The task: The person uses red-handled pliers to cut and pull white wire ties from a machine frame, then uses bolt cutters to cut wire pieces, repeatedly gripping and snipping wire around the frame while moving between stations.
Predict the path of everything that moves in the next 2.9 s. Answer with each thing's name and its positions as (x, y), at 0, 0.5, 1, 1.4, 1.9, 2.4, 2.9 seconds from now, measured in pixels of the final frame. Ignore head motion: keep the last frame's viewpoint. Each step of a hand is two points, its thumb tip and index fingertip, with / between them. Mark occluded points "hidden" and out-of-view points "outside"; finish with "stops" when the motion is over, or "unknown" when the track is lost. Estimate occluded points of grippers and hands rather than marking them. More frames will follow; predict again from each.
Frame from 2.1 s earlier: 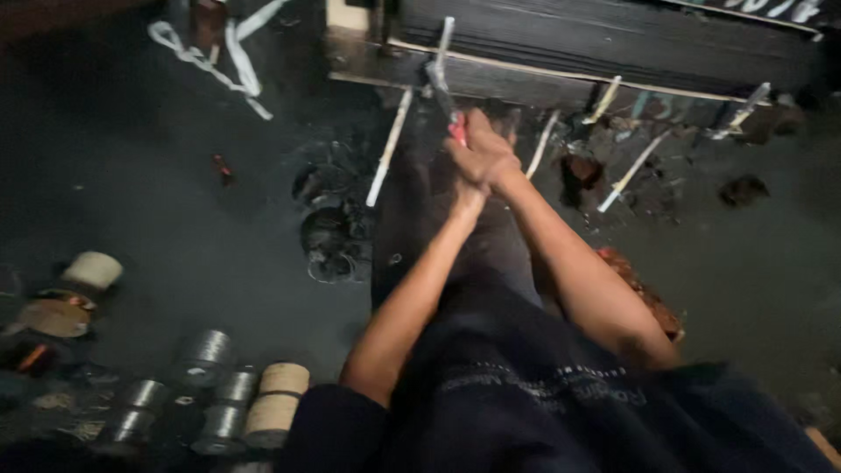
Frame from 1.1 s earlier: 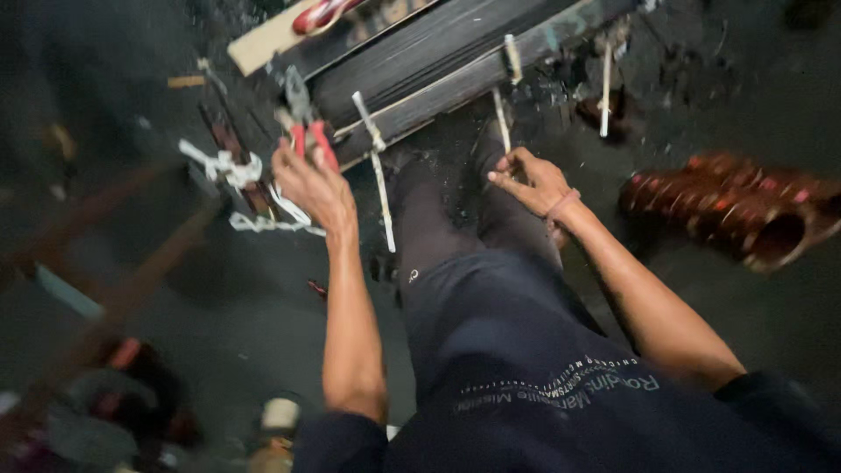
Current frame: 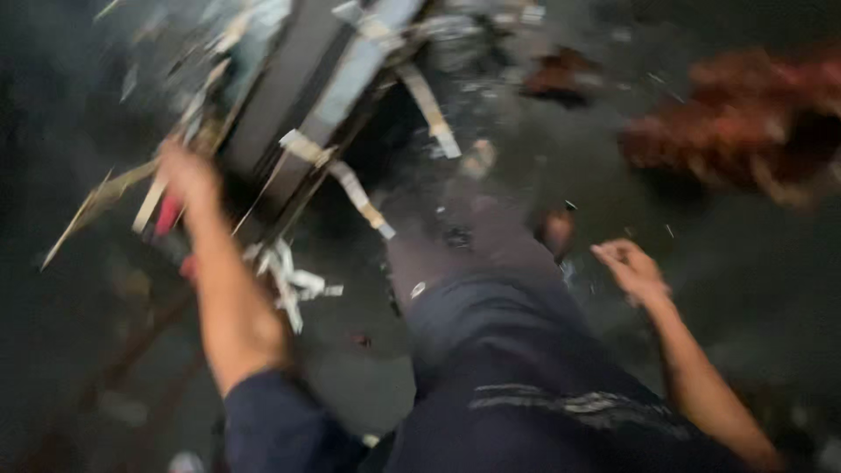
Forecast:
large red-handled bolt cutters: (184, 164) (206, 109) (264, 111) (458, 196) outside outside outside
left hand: (191, 124)/(153, 117) (227, 94)/(205, 109) (282, 112)/(263, 120) (453, 203)/(455, 208) (580, 60)/(567, 59) (374, 20)/(363, 33) (359, 9)/(348, 16)
right hand: (597, 250)/(606, 247) (562, 257)/(573, 253) (504, 195)/(516, 174) (493, 247)/(510, 203) (763, 90)/(765, 109) outside outside

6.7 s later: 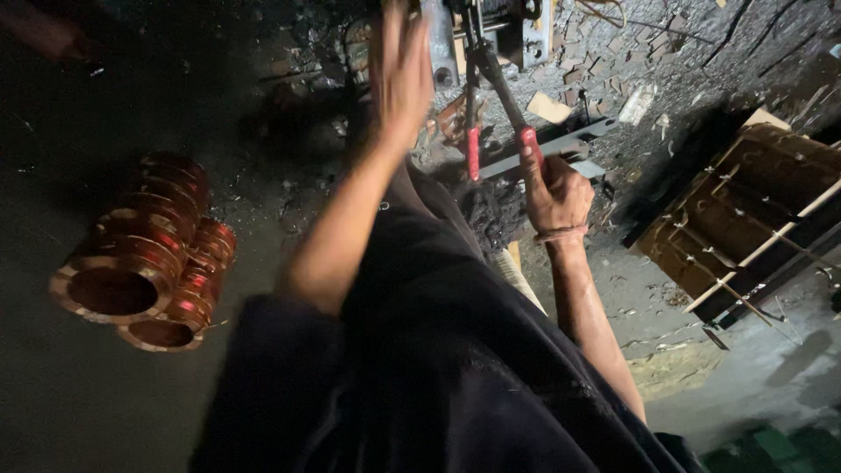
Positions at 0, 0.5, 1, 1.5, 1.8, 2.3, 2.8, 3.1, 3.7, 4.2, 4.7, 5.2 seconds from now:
right hand: (525, 152)/(540, 182) (539, 150)/(522, 159) (541, 146)/(533, 151) (551, 167)/(539, 168) (547, 158)/(537, 168) (547, 165)/(537, 166) (551, 150)/(538, 155) (553, 147)/(539, 153) (539, 167)/(530, 164) (547, 164)/(538, 169) (543, 159)/(533, 162) (549, 150)/(528, 156)

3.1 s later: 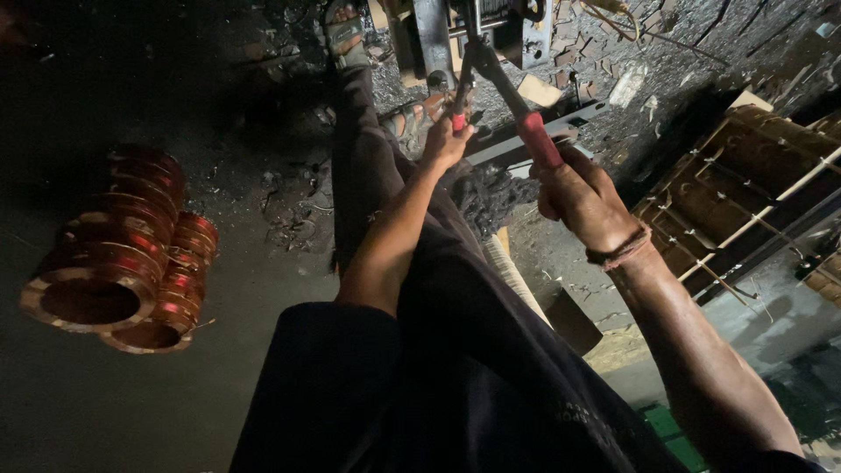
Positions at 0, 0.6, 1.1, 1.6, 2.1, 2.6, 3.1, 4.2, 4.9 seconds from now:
large red-handled bolt cutters: (481, 66) (481, 64) (482, 65) (480, 66) (475, 66) (464, 62) (464, 62) (498, 129) (495, 200)
left hand: (481, 118)/(469, 110) (494, 121)/(484, 120) (489, 118)/(479, 116) (489, 117)/(479, 113) (475, 123)/(469, 101) (450, 115)/(458, 132) (448, 124)/(456, 142) (435, 29)/(428, 9) outside
right hand: (552, 161)/(535, 161) (536, 178)/(525, 172) (545, 177)/(533, 177) (540, 171)/(529, 170) (546, 159)/(522, 161) (501, 164)/(509, 178) (461, 193)/(500, 182) (510, 240)/(539, 239) (489, 273)/(497, 271)

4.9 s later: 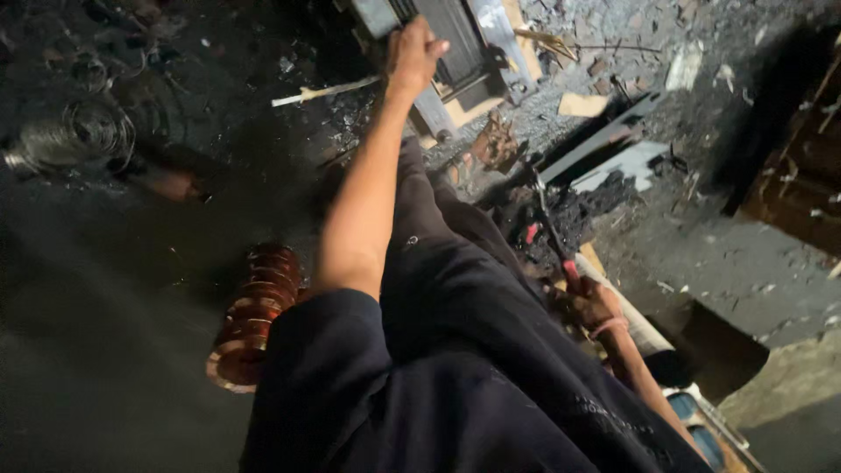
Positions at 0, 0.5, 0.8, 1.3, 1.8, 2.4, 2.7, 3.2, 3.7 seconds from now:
large red-handled bolt cutters: (547, 221) (526, 209) (520, 207) (520, 221) (527, 241) (530, 256) (538, 247) (535, 193) (402, 169)
left hand: (454, 35)/(433, 23) (459, 26)/(434, 27) (451, 32)/(437, 45) (418, 23)/(420, 28) (424, 99)/(431, 76) (518, 86)/(519, 71) (507, 138)/(507, 138) (359, 293)/(358, 294) (288, 243)/(286, 236)
right hand: (557, 292)/(569, 290) (536, 284)/(552, 280) (535, 279)/(550, 273) (526, 286)/(549, 278) (529, 301)/(550, 292) (539, 313)/(550, 308) (549, 304)/(556, 293) (564, 252)/(577, 240) (463, 236)/(470, 220)

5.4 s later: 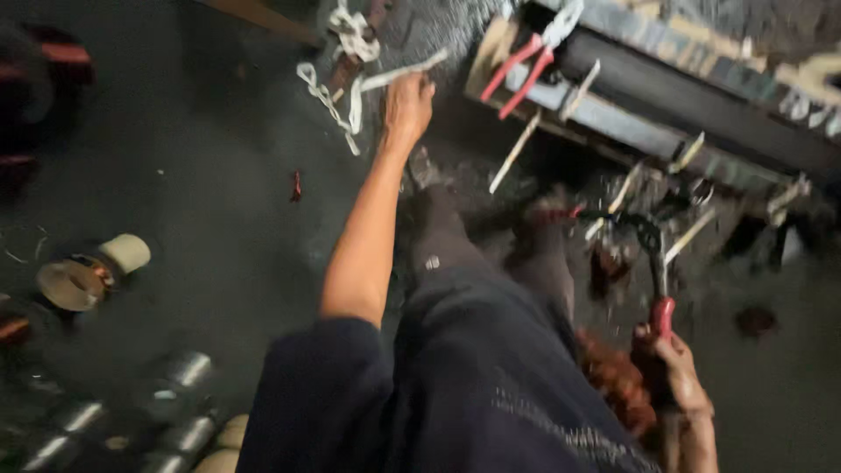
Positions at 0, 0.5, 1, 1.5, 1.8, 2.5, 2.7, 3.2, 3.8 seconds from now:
small red-handled pliers: (536, 55) (536, 55) (536, 55) (536, 55) (536, 55) (566, 48) (608, 31) (595, 23) (586, 20)
large red-handled bolt cutters: (644, 234) (614, 287) (627, 264) (567, 268) (544, 279) (469, 301) (467, 284) (427, 227) (423, 222)
right hand: (652, 334)/(646, 331) (584, 365)/(584, 369) (589, 333)/(591, 342) (522, 333)/(519, 338) (483, 328)/(480, 337) (408, 325)/(404, 332) (394, 302)/(389, 305) (335, 229)/(330, 239) (333, 213)/(329, 223)

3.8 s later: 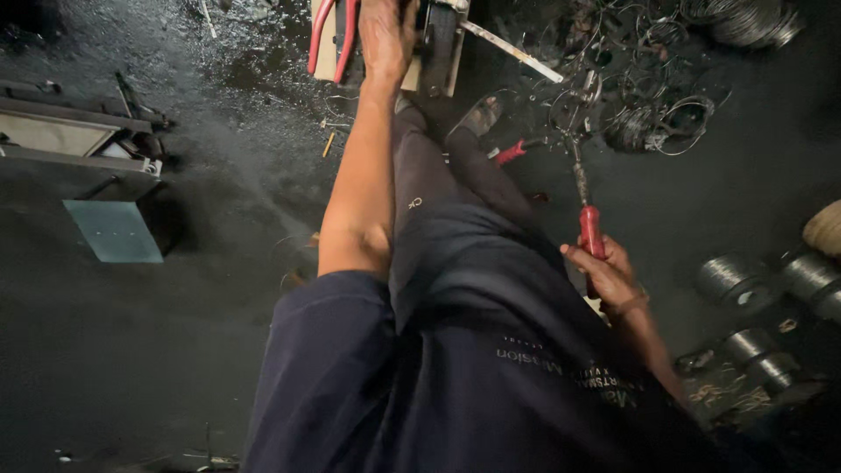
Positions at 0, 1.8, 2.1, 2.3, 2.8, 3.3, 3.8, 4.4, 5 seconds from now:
large red-handled bolt cutters: (576, 147) (436, 112) (440, 103) (438, 93) (428, 90) (433, 88) (431, 84) (419, 81) (425, 80)
right hand: (566, 247)/(576, 247) (461, 239)/(477, 228) (446, 218)/(463, 212) (440, 199)/(458, 193) (439, 187)/(454, 189) (442, 182)/(458, 181) (444, 168)/(459, 173) (419, 165)/(433, 172) (411, 177)/(441, 190)

